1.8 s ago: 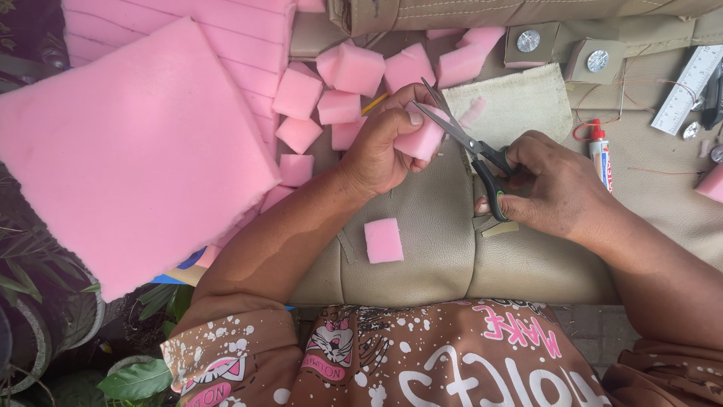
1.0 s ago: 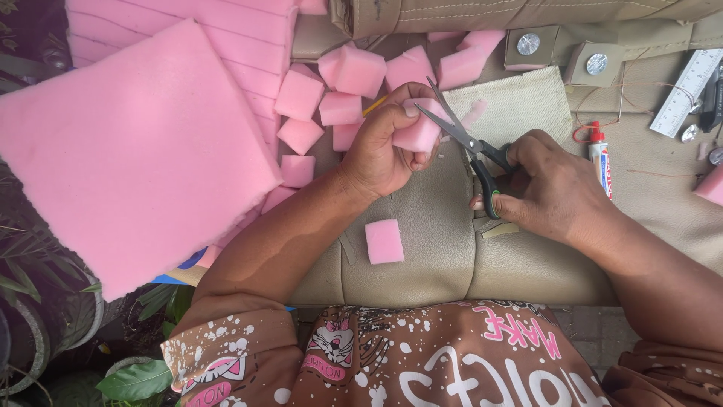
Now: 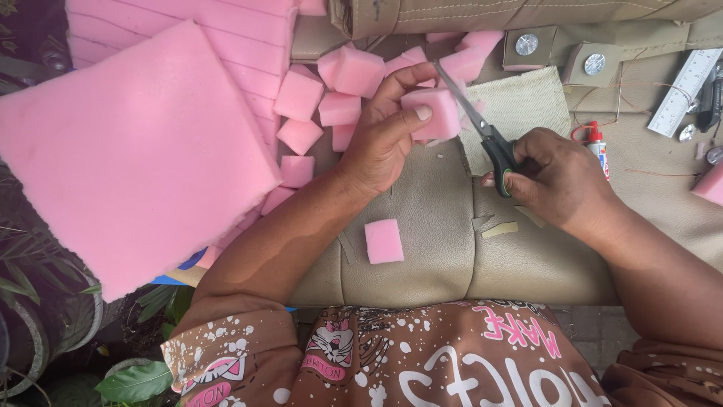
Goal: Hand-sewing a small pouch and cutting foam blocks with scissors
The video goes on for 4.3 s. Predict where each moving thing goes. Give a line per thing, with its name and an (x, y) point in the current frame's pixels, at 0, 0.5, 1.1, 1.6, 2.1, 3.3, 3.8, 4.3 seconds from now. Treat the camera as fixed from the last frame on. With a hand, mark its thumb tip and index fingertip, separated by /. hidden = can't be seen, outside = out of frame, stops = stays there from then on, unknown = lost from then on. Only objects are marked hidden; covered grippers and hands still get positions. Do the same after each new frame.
black-handled scissors: (486, 131) (499, 125) (482, 142) (516, 119) (504, 123) (490, 133) (487, 141) (481, 141)
pink foam block: (432, 114) (426, 101) (431, 119) (427, 99) (426, 120) (436, 155) stops
pink foam block: (407, 61) (407, 61) (407, 61) (407, 61) (407, 61) (434, 101) (415, 95) (419, 97)
left hand: (423, 113)/(429, 76) (429, 116)/(426, 80) (434, 124)/(436, 98) (432, 105)/(421, 63) (430, 112)/(437, 94) (422, 114)/(427, 76) (422, 107)/(413, 67) (436, 112)/(421, 75)
right hand: (500, 180)/(522, 169) (496, 190)/(517, 164) (484, 205)/(506, 187) (503, 186)/(512, 170) (498, 188)/(522, 160) (491, 195)/(514, 162) (490, 203)/(517, 171) (494, 204)/(519, 168)

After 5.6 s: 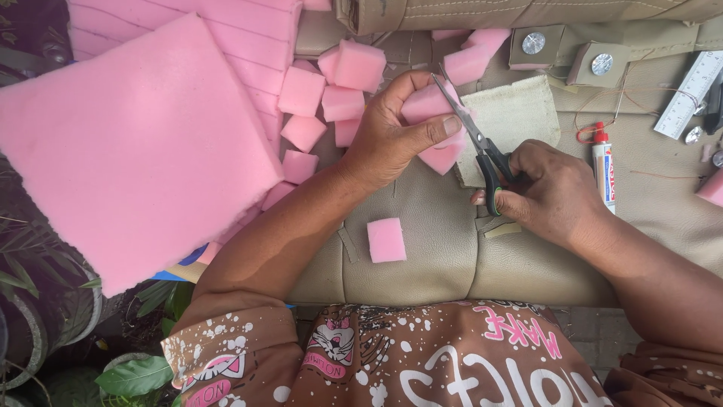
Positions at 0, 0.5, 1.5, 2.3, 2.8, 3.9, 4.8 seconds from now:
pink foam block: (432, 106) (438, 113) (426, 106) (430, 114) (439, 125) (428, 104) (439, 118)
left hand: (456, 121)/(446, 85) (458, 129)/(450, 90) (431, 123)/(427, 82) (438, 130)/(438, 88) (445, 140)/(450, 103) (441, 109)/(429, 83) (454, 126)/(447, 101)

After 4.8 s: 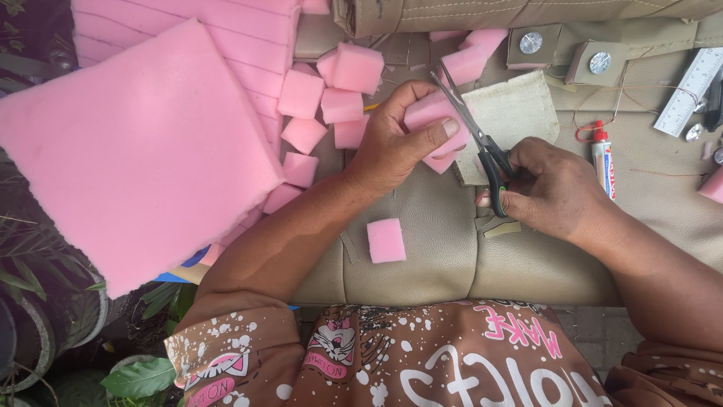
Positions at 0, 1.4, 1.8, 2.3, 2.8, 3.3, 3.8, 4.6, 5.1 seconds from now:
black-handled scissors: (482, 140) (480, 155) (500, 140) (509, 132) (505, 135) (496, 143) (491, 145) (486, 147) (525, 116)
pink foam block: (436, 120) (421, 151) (429, 143) (456, 132) (441, 118) (439, 127) (437, 127) (435, 127) (441, 131)
left hand: (451, 128)/(443, 103) (426, 132)/(454, 122) (429, 134)/(443, 116) (458, 143)/(449, 83) (444, 134)/(448, 95) (433, 145)/(448, 114) (426, 144)/(446, 113) (428, 145)/(444, 108) (436, 143)/(449, 101)
right hand: (485, 201)/(517, 182) (504, 202)/(525, 187) (496, 199)/(518, 179) (497, 193)/(519, 176) (527, 198)/(547, 155) (527, 199)/(541, 159) (524, 189)/(546, 164) (517, 196)/(541, 162) (511, 181)/(536, 161)

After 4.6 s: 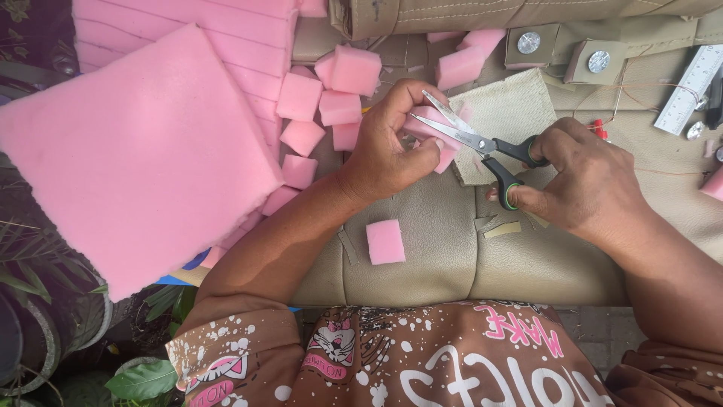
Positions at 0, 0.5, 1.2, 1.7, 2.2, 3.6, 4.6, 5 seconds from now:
black-handled scissors: (485, 146) (524, 114) (498, 132) (491, 140) (482, 143) (479, 141) (486, 146) (485, 147)
pink foam block: (433, 127) (438, 130) (429, 106) (426, 104) (430, 117) (431, 116) (421, 110) (420, 110)
left hand: (425, 144)/(441, 107) (434, 142)/(446, 100) (428, 117)/(428, 78) (445, 119)/(434, 82) (453, 128)/(438, 92) (454, 131)/(440, 95) (438, 127)/(423, 92) (434, 127)/(422, 92)
right hand: (517, 194)/(540, 160) (510, 180)/(535, 159) (503, 197)/(532, 163) (509, 198)/(533, 164) (508, 198)/(529, 169) (503, 195)/(527, 172) (509, 203)/(529, 178) (500, 202)/(528, 187)

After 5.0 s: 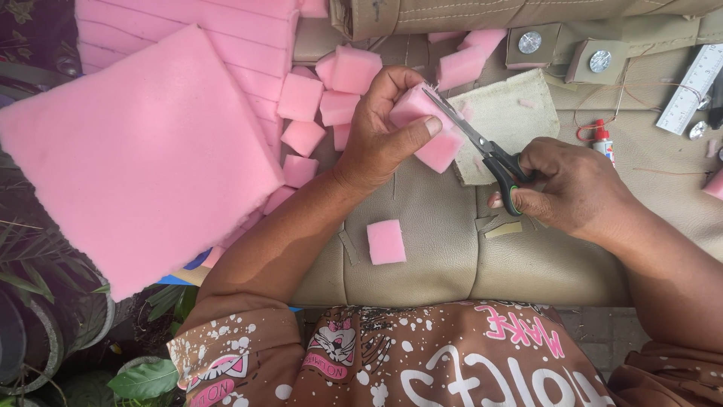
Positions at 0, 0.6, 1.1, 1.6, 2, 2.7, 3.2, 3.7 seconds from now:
black-handled scissors: (486, 147) (480, 150) (477, 150) (525, 116) (526, 117) (490, 144) (494, 149) (487, 152)
pink foam block: (420, 110) (429, 122) (438, 134) (439, 134) (440, 123) (427, 108) (428, 115) (426, 118)
left hand: (434, 127)/(422, 92) (441, 136)/(432, 101) (452, 150)/(448, 118) (431, 145)/(447, 109) (439, 122)/(430, 87) (441, 122)/(433, 94) (443, 131)/(435, 103) (447, 137)/(440, 108)
right hand: (501, 202)/(529, 187) (497, 205)/(524, 184) (497, 208)/(525, 183) (513, 183)/(534, 162) (512, 182)/(527, 158) (517, 200)/(529, 173) (514, 194)/(532, 190) (512, 211)/(535, 172)

